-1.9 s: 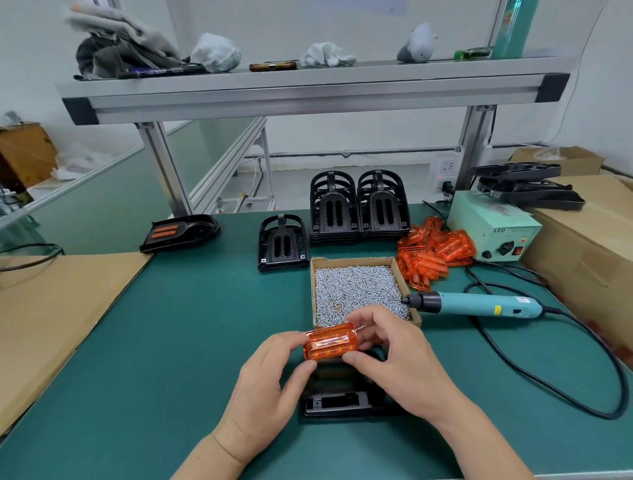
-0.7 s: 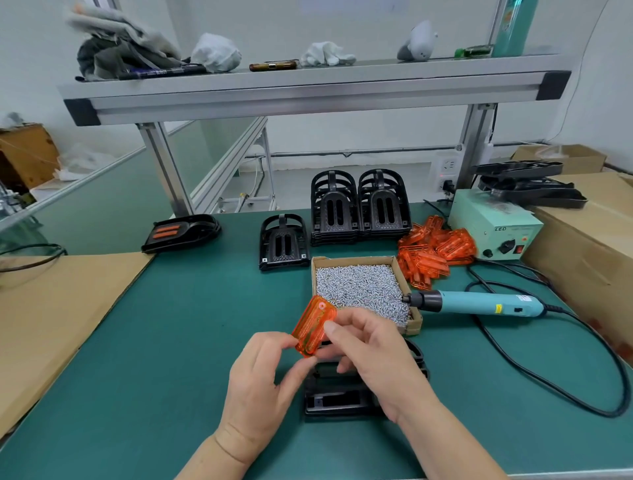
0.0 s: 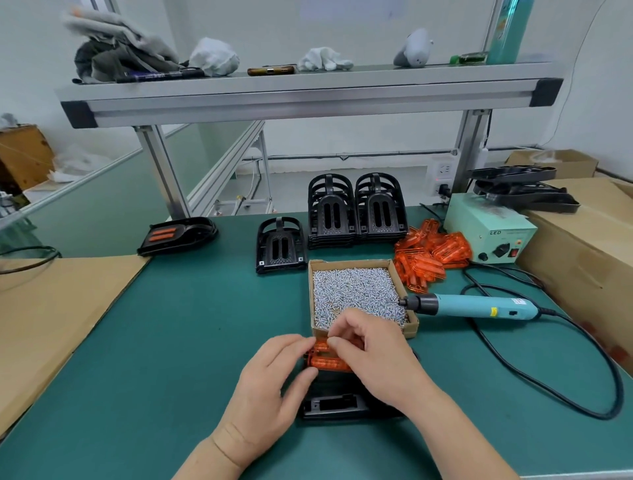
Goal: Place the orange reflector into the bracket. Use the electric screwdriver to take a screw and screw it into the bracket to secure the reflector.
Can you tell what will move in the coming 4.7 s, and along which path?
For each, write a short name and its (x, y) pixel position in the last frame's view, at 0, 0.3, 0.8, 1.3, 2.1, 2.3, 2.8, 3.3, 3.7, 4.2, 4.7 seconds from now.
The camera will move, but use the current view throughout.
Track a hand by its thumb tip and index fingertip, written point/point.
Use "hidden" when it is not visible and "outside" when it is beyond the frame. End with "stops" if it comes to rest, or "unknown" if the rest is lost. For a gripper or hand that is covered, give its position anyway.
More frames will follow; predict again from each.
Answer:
orange reflector: (329, 356) (333, 354) (340, 374) (336, 373) (335, 376) (337, 377) (338, 375) (335, 375) (338, 373) stops
black plastic bracket: (354, 390) (354, 390) (354, 390) (354, 390) (354, 390) (354, 390) (354, 390) (359, 375) (363, 374) (364, 379) (364, 379)
teal electric screwdriver: (471, 306) (471, 306) (471, 306) (471, 306) (471, 306) (471, 306) (471, 306) (477, 305) (461, 295) (462, 293) (453, 295)
left hand: (312, 365)/(315, 338) (312, 365)/(314, 347) (317, 372)/(320, 370) (317, 372)/(322, 371) (318, 376)/(317, 375) (317, 376)/(318, 377) (319, 375)/(320, 376) (339, 414)/(333, 368) (345, 414)/(332, 364) (314, 307)/(319, 298) (332, 304)/(338, 311)
right hand: (331, 339)/(331, 341) (340, 353)/(344, 348) (348, 357)/(352, 356) (347, 359)/(351, 361) (339, 357)/(352, 362) (393, 311)/(394, 326) (461, 305)/(453, 305) (470, 287)/(474, 295) (466, 260)/(458, 272) (473, 263)/(451, 274) (457, 263)/(441, 272)

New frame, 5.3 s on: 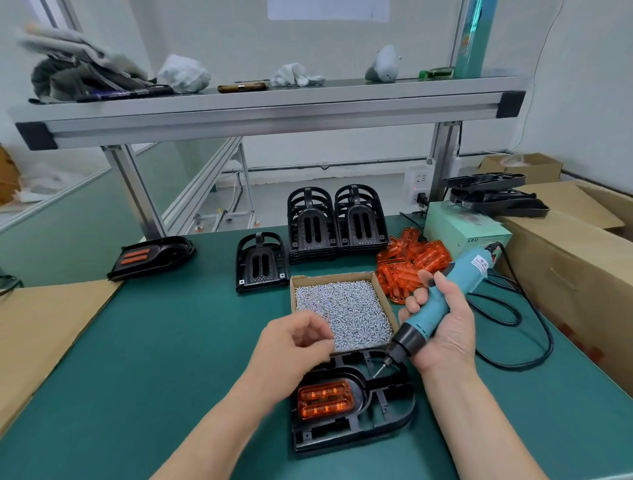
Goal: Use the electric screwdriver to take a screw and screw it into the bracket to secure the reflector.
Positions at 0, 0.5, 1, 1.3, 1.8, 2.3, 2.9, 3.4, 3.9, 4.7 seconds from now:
teal electric screwdriver: (438, 306) (422, 301) (415, 302) (409, 303) (414, 299) (412, 305) (436, 305) (435, 306) (429, 307) (421, 306)
left hand: (328, 348)/(330, 342) (331, 371)/(334, 378) (323, 377)/(326, 384) (322, 380)/(326, 385) (319, 379)/(325, 385) (326, 378)/(328, 384) (333, 375)/(339, 352) (334, 375)/(334, 350) (332, 370)/(343, 356) (347, 398)/(335, 351)
right hand: (429, 272)/(419, 273) (405, 267)/(406, 269) (398, 268)/(402, 270) (391, 268)/(396, 270) (390, 268)/(398, 273) (396, 270)/(402, 278) (432, 264)/(426, 275) (431, 263)/(425, 275) (420, 269)/(420, 282) (410, 273)/(413, 281)

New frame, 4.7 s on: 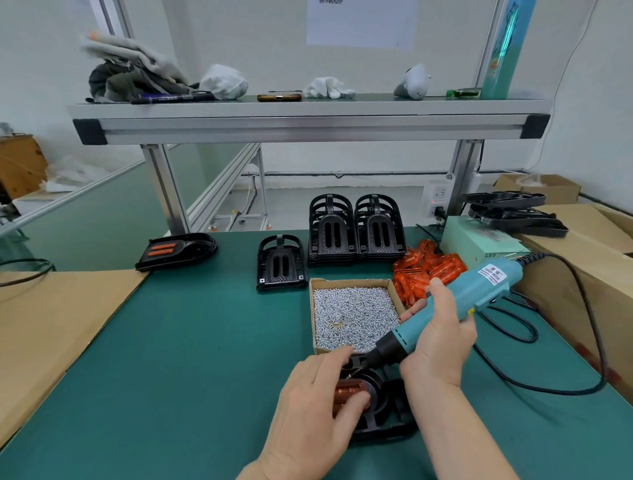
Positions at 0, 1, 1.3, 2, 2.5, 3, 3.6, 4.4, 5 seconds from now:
black plastic bracket: (371, 398) (371, 398) (371, 398) (371, 398) (371, 398) (386, 397) (374, 401) stops
teal electric screwdriver: (444, 311) (430, 294) (412, 295) (382, 293) (448, 286) (462, 315) (454, 327) (459, 319) (419, 302)
left hand: (366, 396)/(355, 350) (371, 434)/(357, 398) (371, 435)/(357, 399) (372, 435)/(358, 402) (373, 433)/(357, 401) (392, 434)/(371, 397) (331, 325)/(327, 330) (340, 339)/(347, 334) (341, 360)/(336, 352)
right hand: (431, 280)/(433, 289) (402, 281)/(404, 296) (378, 285)/(382, 299) (351, 291)/(360, 308) (419, 266)/(422, 276) (486, 286)/(457, 293) (475, 293)/(451, 303) (477, 285)/(455, 294) (430, 266)/(414, 276)

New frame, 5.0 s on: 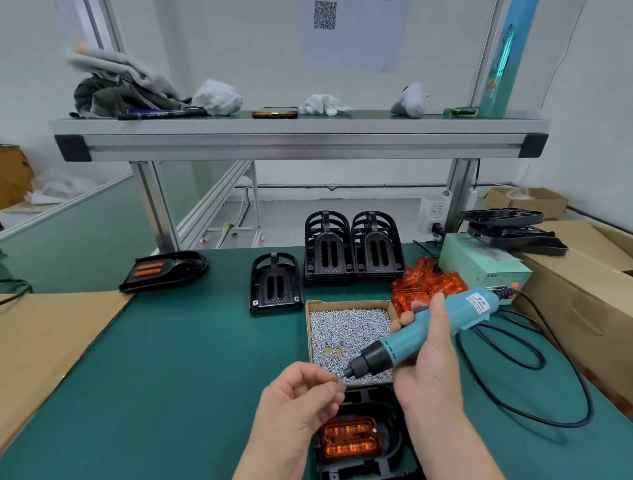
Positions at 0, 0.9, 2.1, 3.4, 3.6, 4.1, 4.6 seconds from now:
teal electric screwdriver: (423, 331) (428, 334) (423, 341) (391, 332) (387, 333) (368, 330) (363, 333)
left hand: (341, 396)/(336, 388) (332, 384)/(331, 379) (330, 383)/(338, 383) outside/(315, 375) outside/(317, 377) outside/(328, 390) outside/(326, 394)
right hand: (435, 292)/(417, 302) (442, 296)/(424, 305) (430, 302)/(417, 313) (362, 313)/(364, 339) (356, 316)/(356, 336) (335, 320)/(341, 336) (332, 324)/(335, 348)

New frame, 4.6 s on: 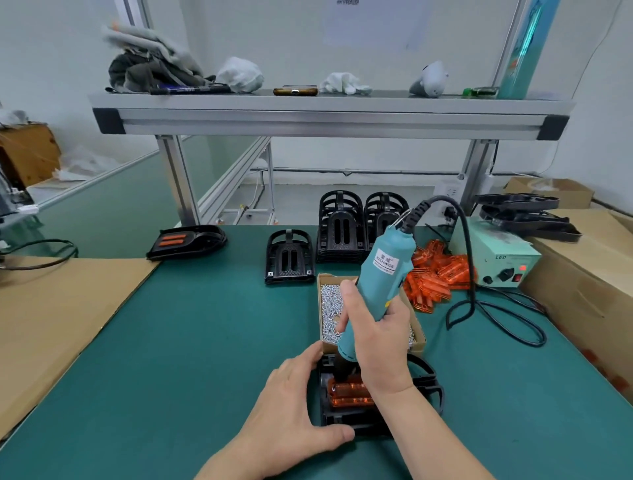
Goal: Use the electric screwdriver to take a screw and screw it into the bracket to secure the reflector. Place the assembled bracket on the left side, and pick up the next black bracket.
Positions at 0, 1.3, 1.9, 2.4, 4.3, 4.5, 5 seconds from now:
orange reflector: (353, 392) (367, 390) (320, 364) (267, 307) (174, 250) stops
black plastic bracket: (376, 397) (387, 390) (348, 362) (299, 307) (192, 246) stops
teal electric screwdriver: (374, 292) (451, 315) stops
left hand: (354, 440)/(337, 346) (378, 432)/(374, 405) (323, 315)/(329, 323) (250, 278)/(243, 288) (171, 266)/(146, 263) (179, 271)/(167, 263) (198, 266)/(189, 260)
right hand: (346, 283)/(348, 306) (454, 314)/(444, 318) (408, 332)/(392, 322) (353, 288)/(342, 293) (268, 321)/(261, 303) stops

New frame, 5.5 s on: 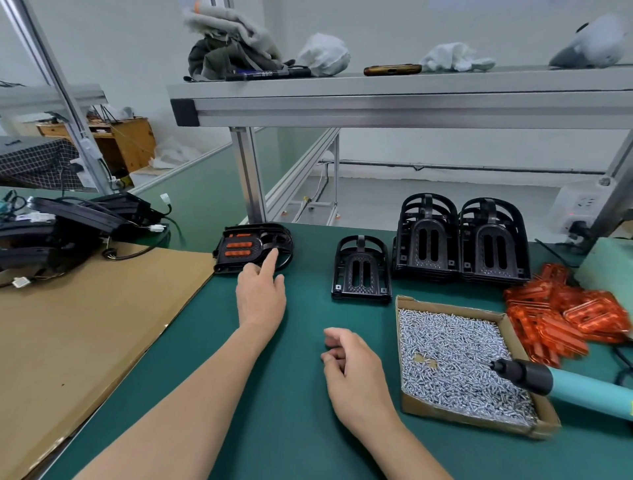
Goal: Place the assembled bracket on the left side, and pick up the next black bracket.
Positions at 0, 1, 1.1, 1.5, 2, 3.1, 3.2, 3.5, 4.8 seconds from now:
black plastic bracket: (362, 268) (356, 298) (359, 305) (353, 308) (336, 313) (462, 469) (463, 471) (468, 475) outside
left hand: (279, 273)/(273, 248) (332, 338)/(331, 331) (333, 344)/(330, 338) (325, 329)/(323, 327) (304, 347)/(306, 351) (386, 443)/(354, 463) (386, 445)/(354, 459) (390, 418)/(383, 414) (406, 421)/(395, 360)
right hand: (330, 350)/(323, 329) (357, 345)/(349, 317) (364, 349)/(356, 322) (400, 355)/(391, 328) (431, 354)/(437, 315) (542, 465)/(551, 477) (545, 467)/outside (558, 454)/(568, 473) (550, 315)/(558, 287)

